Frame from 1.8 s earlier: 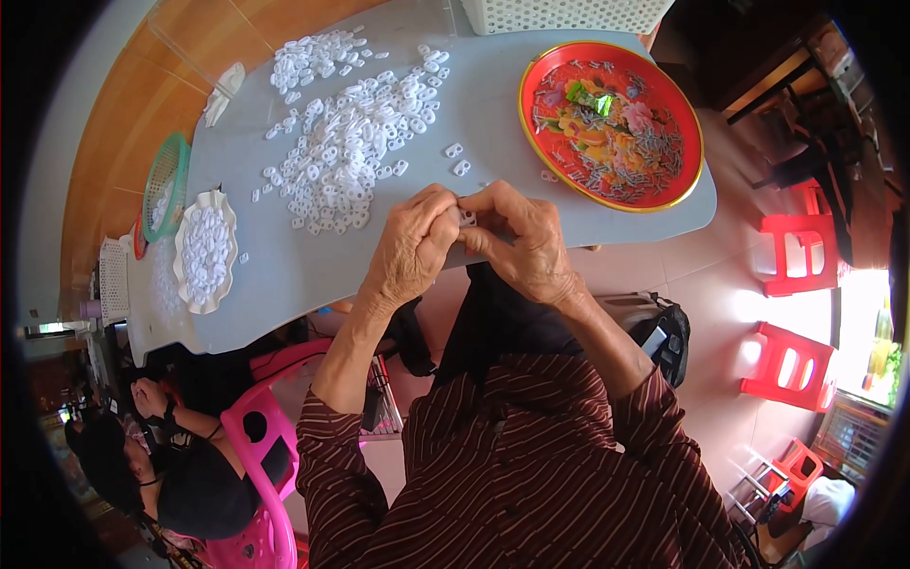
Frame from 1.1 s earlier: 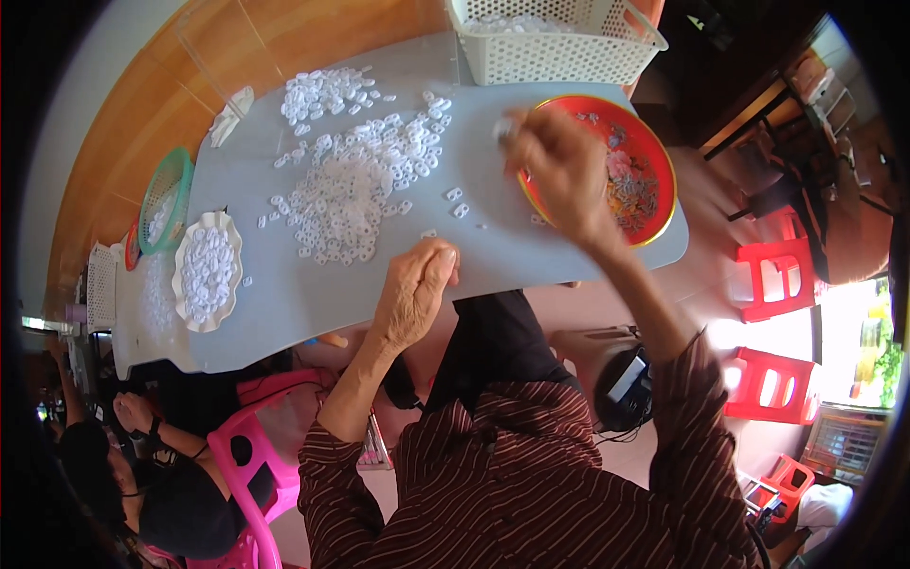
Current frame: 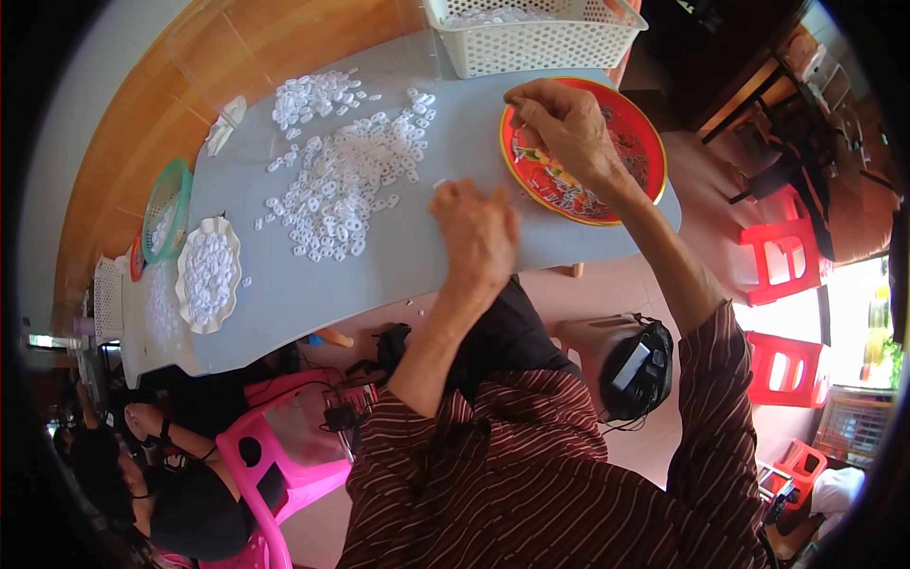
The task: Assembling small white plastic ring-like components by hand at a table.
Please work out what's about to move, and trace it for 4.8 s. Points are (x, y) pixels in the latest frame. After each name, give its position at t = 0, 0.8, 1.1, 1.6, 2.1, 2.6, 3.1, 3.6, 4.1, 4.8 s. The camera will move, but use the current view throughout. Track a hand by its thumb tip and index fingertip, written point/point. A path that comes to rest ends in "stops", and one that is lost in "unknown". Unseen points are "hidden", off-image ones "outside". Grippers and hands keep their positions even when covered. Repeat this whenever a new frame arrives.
left hand: (497, 211)/(491, 198) (515, 175)/(531, 161) (517, 168)/(533, 162) (506, 185)/(515, 180) (480, 224)/(490, 202) (415, 233)/(414, 216) (401, 229)/(403, 214) (399, 225)/(400, 207) stops
right hand: (521, 106)/(510, 106) (567, 250)/(563, 207) (523, 248)/(518, 242) (497, 259)/(488, 247) (444, 90)/(422, 84) (413, 133)/(400, 128) (428, 156)/(416, 154) (427, 167)/(423, 164) (424, 153)/(426, 150) (414, 153)/(415, 147)

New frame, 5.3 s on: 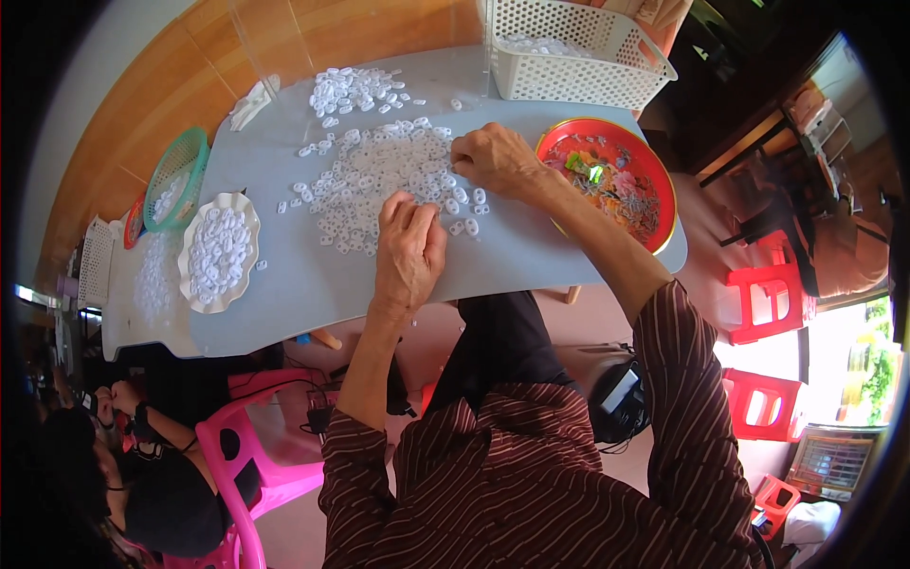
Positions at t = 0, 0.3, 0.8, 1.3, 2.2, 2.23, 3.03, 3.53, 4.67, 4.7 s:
white plastic two-hole base: hidden hidden hidden (443, 196) (453, 212) (454, 212) (476, 228) (468, 235) (478, 239) (477, 239)
left hand: (433, 223)/(436, 213) (436, 223)/(439, 214) (438, 228)/(439, 216) (423, 205)/(421, 197) (447, 208)/(452, 212) (446, 207)/(450, 211) (474, 232)/(479, 232) (465, 238)/(467, 234) (473, 241)/(476, 234) (472, 242)/(476, 235)
right hand: (461, 163)/(461, 161) (457, 160)/(458, 158) (449, 157)/(455, 154) (454, 194)/(448, 194) (465, 218)/(457, 212) (463, 219)/(456, 213) (566, 180)/(564, 174) (613, 189)/(607, 187) (607, 175)/(596, 165) (609, 178)/(600, 167)

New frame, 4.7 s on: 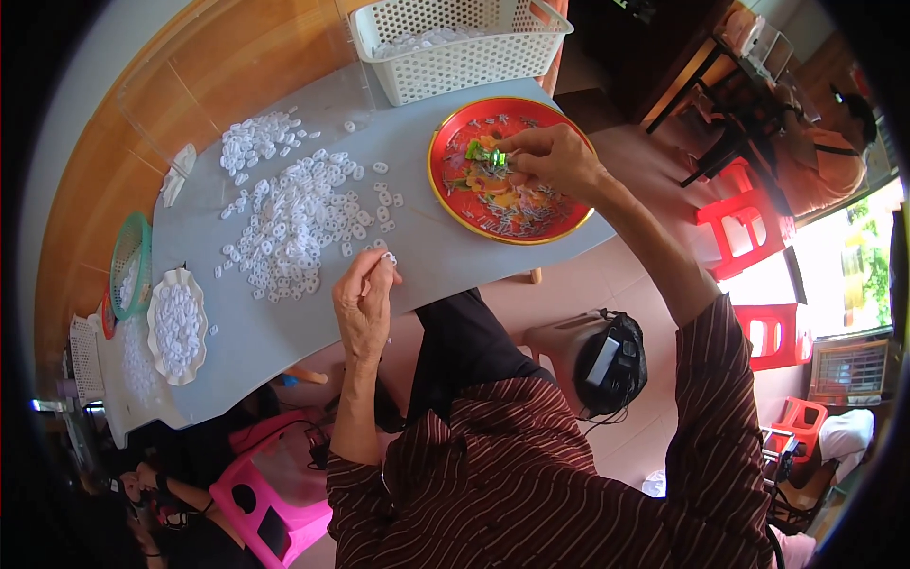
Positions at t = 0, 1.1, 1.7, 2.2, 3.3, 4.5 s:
small metal spring clip: (496, 148) (428, 245) (394, 263) (386, 253) (395, 249) (391, 258)
left hand: (385, 262)/(389, 254) (396, 258)/(411, 258) (373, 263)/(390, 259) (374, 263)/(383, 252) (386, 257)/(391, 259) (384, 266)/(386, 266)
right hand: (513, 157)/(504, 149) (435, 247)/(429, 233) (404, 268)/(392, 253) (391, 245)/(392, 254) (398, 247)/(397, 251) (396, 255)/(402, 263)

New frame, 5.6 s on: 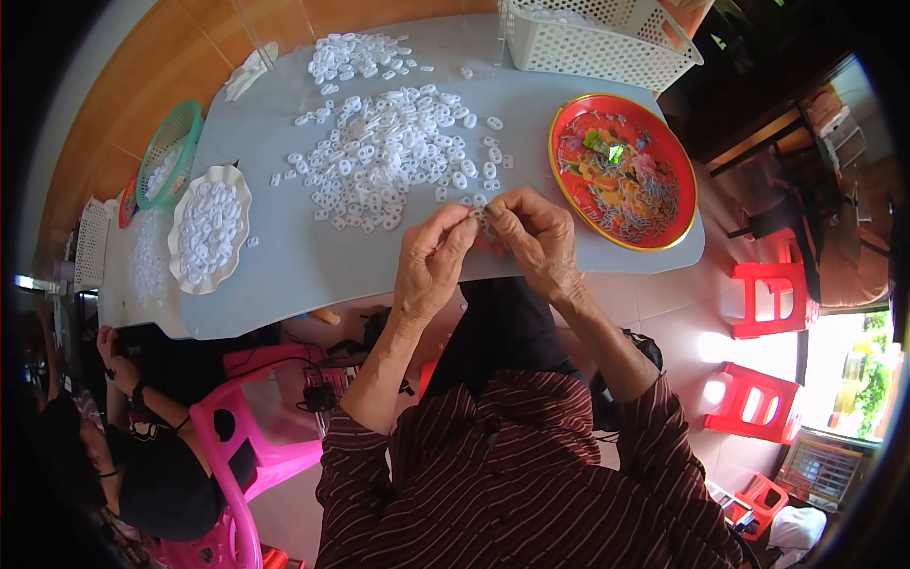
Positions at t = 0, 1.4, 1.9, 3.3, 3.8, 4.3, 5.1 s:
white plastic two-hole base: (476, 213) (497, 207) (490, 204) (485, 204) (492, 195) (481, 217) (481, 217)
white plastic oval cap: hidden hidden (466, 178) (482, 192) (493, 192) (481, 217) (481, 217)
left hand: (472, 220)/(474, 221) (478, 168)/(469, 167) (459, 177)/(460, 181) (475, 187)/(478, 188) (484, 194)/(478, 203) (467, 203)/(461, 214) (472, 208)/(468, 217)
right hand: (493, 210)/(490, 220) (496, 208)/(488, 202) (495, 207)/(488, 198) (494, 210)/(496, 186) (497, 208)/(495, 186) (473, 235)/(484, 205) (482, 226)/(482, 212)

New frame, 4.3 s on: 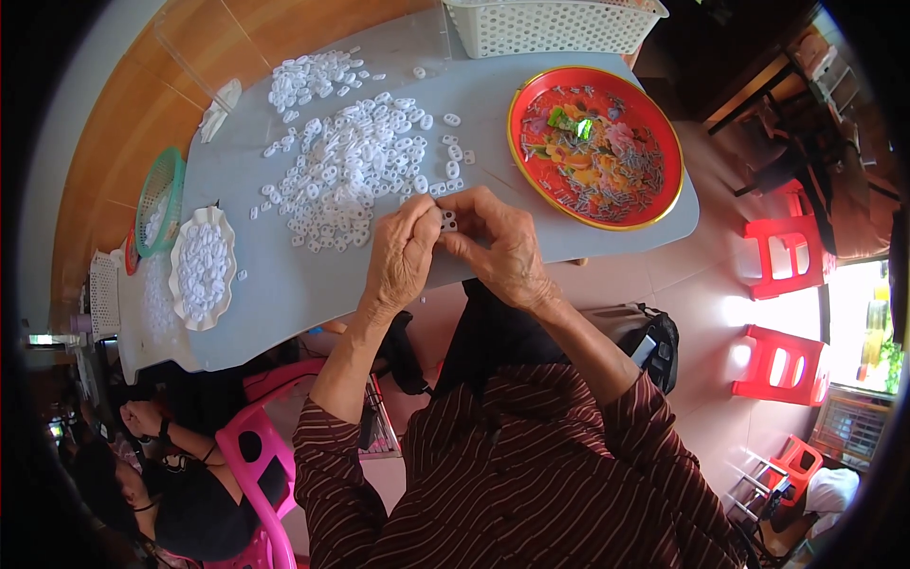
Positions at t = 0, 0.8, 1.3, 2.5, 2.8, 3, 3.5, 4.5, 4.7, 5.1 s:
white plastic two-hole base: (448, 220) (447, 221) outside hidden hidden hidden hidden hidden hidden hidden
white plastic oval cap: (448, 220) (447, 221) outside hidden hidden hidden hidden hidden hidden hidden
white plastic two-hole base: hidden hidden hidden (421, 176) (434, 190) (435, 186) (425, 205) (439, 205) (438, 207) (431, 210)
left hand: (430, 209)/(429, 220) (435, 213)/(436, 221) (381, 194)/(404, 225) (405, 189)/(417, 199) (423, 189)/(433, 192) (435, 187)/(441, 190) (418, 204)/(429, 207) (429, 207)/(435, 209) stops
right hand: (441, 240)/(448, 208) (447, 230)/(448, 215) outside (437, 173)/(430, 163) (451, 182)/(444, 174) (456, 186)/(452, 181) (574, 129)/(573, 123) (612, 150)/(608, 140) (613, 143)/(603, 131) (612, 145)/(600, 133)

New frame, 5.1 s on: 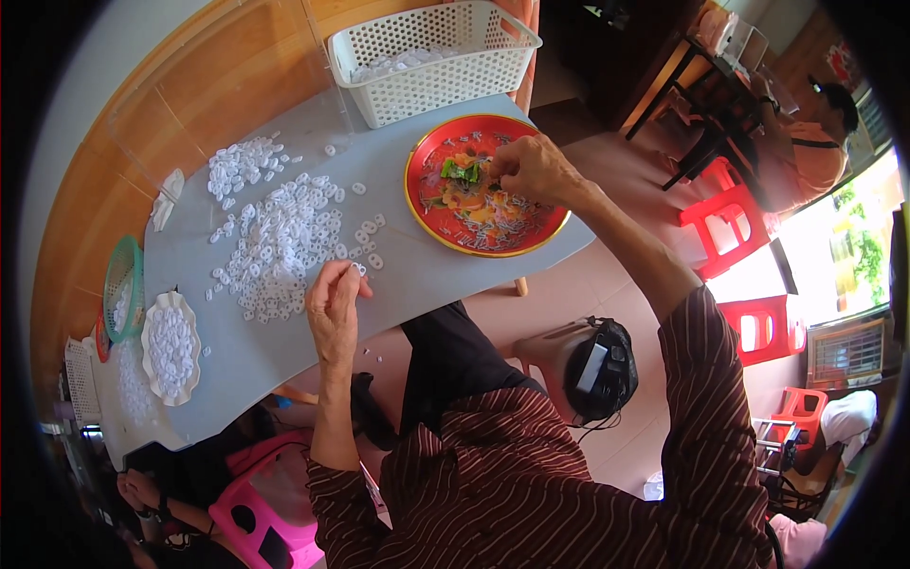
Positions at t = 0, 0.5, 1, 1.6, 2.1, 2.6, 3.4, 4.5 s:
right hand: (510, 179)/(498, 172) (510, 176)/(504, 172) (510, 170)/(503, 165) (467, 177)/(460, 178) (489, 194)/(480, 189) (474, 200)/(473, 200) (381, 259)/(376, 256) (376, 262)/(372, 250)

